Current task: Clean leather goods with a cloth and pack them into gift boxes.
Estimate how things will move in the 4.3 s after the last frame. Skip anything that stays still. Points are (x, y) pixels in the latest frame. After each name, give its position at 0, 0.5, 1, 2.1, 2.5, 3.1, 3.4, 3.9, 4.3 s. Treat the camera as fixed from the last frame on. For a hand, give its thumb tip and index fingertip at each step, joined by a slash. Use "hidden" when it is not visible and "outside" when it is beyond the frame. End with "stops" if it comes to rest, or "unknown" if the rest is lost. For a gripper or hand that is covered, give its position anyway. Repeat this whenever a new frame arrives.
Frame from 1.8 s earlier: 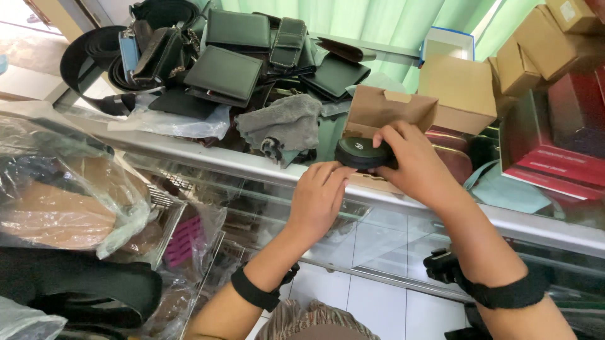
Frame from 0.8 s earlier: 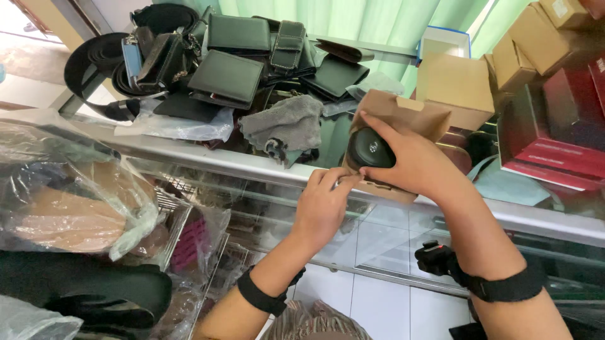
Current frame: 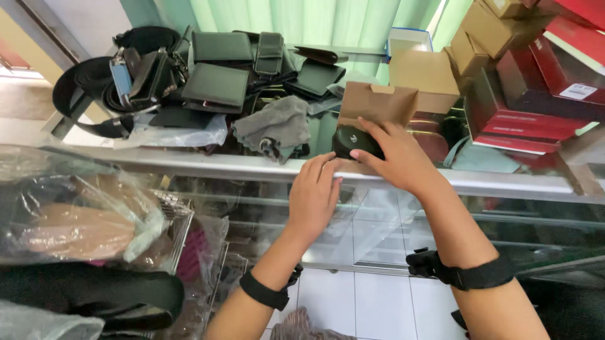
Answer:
black oval leather key pouch: (357, 143) (359, 138) (360, 138) (366, 135) (368, 133) (370, 136) (370, 134) (373, 146) (375, 146)
left hand: (339, 180)/(338, 160) (336, 201)/(332, 164) (348, 176)/(328, 134) (362, 149)/(344, 115) (367, 149)/(353, 112) (352, 149)/(350, 120) (350, 147)/(353, 118) (371, 174)/(377, 142) (373, 175)/(375, 152)
right hand: (353, 159)/(360, 121) (368, 158)/(370, 125) (376, 174)/(381, 139) (403, 175)/(408, 157) (406, 172)/(408, 162) stops

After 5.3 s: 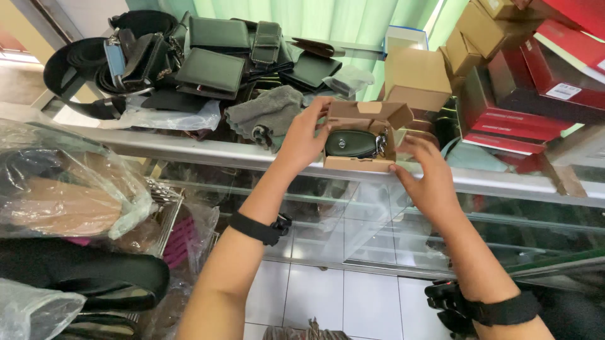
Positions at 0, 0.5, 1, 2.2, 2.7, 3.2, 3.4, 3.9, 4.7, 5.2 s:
black oval leather key pouch: (352, 144) (352, 144) (356, 142) (361, 149) (363, 149) hidden hidden hidden hidden hidden
small brown cardboard gift box: (363, 137) (360, 129) (365, 128) (374, 139) (373, 147) (370, 145) (371, 144) (365, 141) stops
left hand: (330, 125)/(334, 98) (330, 116)/(328, 93) (346, 141)/(332, 94) (338, 132)/(341, 108) (344, 139)/(349, 114) (354, 154)/(357, 129) (353, 166)/(358, 131) (352, 167)/(355, 137) (354, 167)/(361, 147) (350, 175)/(358, 149)
right hand: (391, 166)/(400, 150) (382, 169)/(392, 127) (387, 168)/(406, 121) (408, 134)/(413, 116) (409, 145)/(414, 126) (402, 159)/(397, 133) (390, 160)/(395, 133) (376, 159)/(367, 142) (377, 168)/(365, 146) (374, 168)/(364, 146)

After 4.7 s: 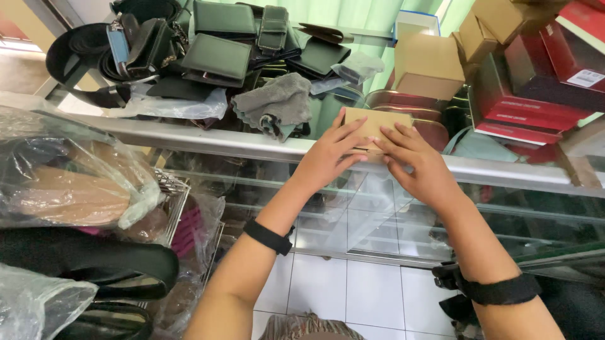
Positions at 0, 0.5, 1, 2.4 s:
small brown cardboard gift box: (376, 132) (376, 133) (418, 177) outside
left hand: (363, 160)/(371, 140) (359, 169)/(368, 143) (383, 191)/(403, 184) (342, 248)/(347, 237)
right hand: (388, 162)/(375, 139) (384, 162)/(374, 139) (450, 170)/(460, 147) outside

